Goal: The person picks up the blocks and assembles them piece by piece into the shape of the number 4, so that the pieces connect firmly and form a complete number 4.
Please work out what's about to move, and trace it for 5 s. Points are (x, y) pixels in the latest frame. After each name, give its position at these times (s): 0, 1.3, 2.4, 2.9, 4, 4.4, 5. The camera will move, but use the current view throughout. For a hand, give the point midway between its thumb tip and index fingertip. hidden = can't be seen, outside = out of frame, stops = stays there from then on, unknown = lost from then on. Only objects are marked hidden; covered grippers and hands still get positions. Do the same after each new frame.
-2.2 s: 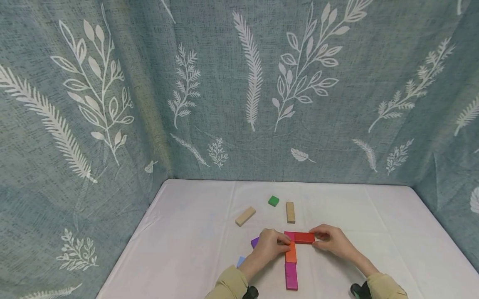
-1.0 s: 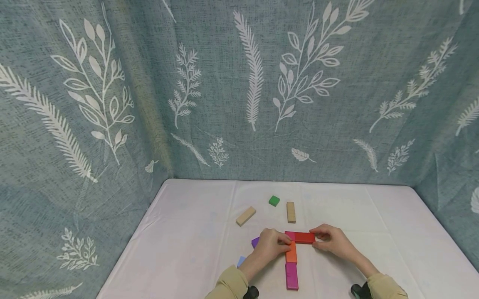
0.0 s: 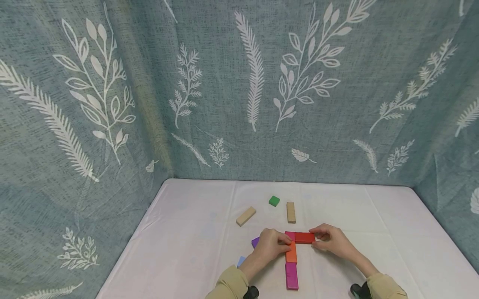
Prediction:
right hand: (298, 234) (302, 218) (297, 193) (294, 192) (285, 207) (284, 209) (282, 211)

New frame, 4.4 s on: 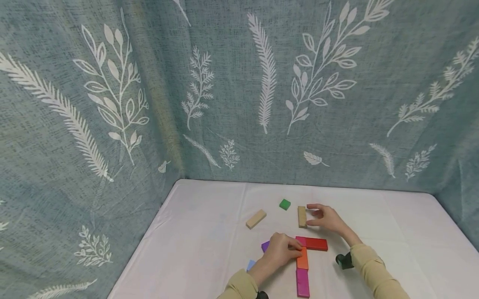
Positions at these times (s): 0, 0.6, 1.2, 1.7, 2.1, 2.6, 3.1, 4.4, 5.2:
natural wood rectangular block: (302, 216) (302, 216) (302, 216) (302, 216) (302, 217) (302, 216) (305, 209) (303, 204) (302, 215)
right hand: (294, 213) (293, 214) (292, 216) (292, 216) (292, 216) (293, 214) (295, 208) (294, 202) (293, 215)

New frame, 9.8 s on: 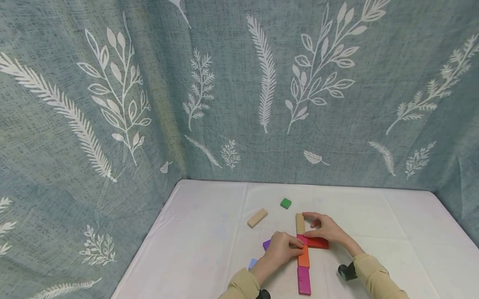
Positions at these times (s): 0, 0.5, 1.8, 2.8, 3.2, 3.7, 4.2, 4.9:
left hand: (293, 246) (293, 246) (293, 246) (293, 246) (293, 245) (292, 242) (283, 231) (266, 224)
right hand: (291, 222) (292, 221) (295, 218) (292, 233) stops

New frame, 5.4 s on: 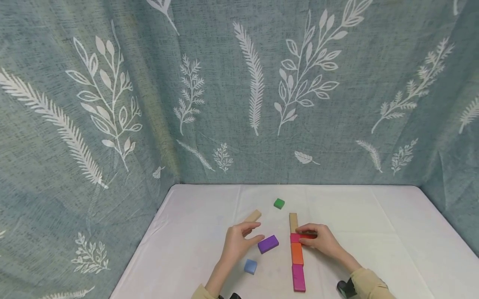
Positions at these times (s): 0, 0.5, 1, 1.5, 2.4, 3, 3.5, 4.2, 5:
purple rectangular block: (268, 243) (268, 243) (268, 243) (267, 245) (270, 242) (272, 242) (271, 233) (272, 220) (280, 225)
left hand: (252, 227) (251, 237) (253, 242) (254, 244) (255, 244) (255, 241) (255, 232) (256, 219) (264, 223)

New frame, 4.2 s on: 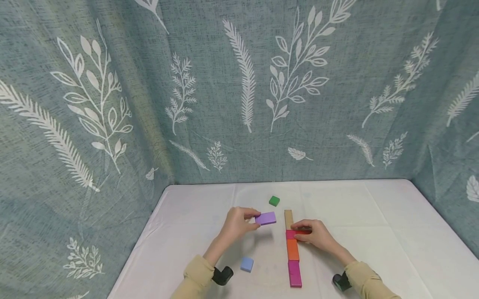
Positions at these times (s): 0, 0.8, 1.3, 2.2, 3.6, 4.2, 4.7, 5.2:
purple rectangular block: (266, 218) (274, 223) (276, 231) stops
left hand: (251, 218) (259, 221) (261, 228) (263, 231) (263, 230) (262, 226) (256, 217) (247, 218)

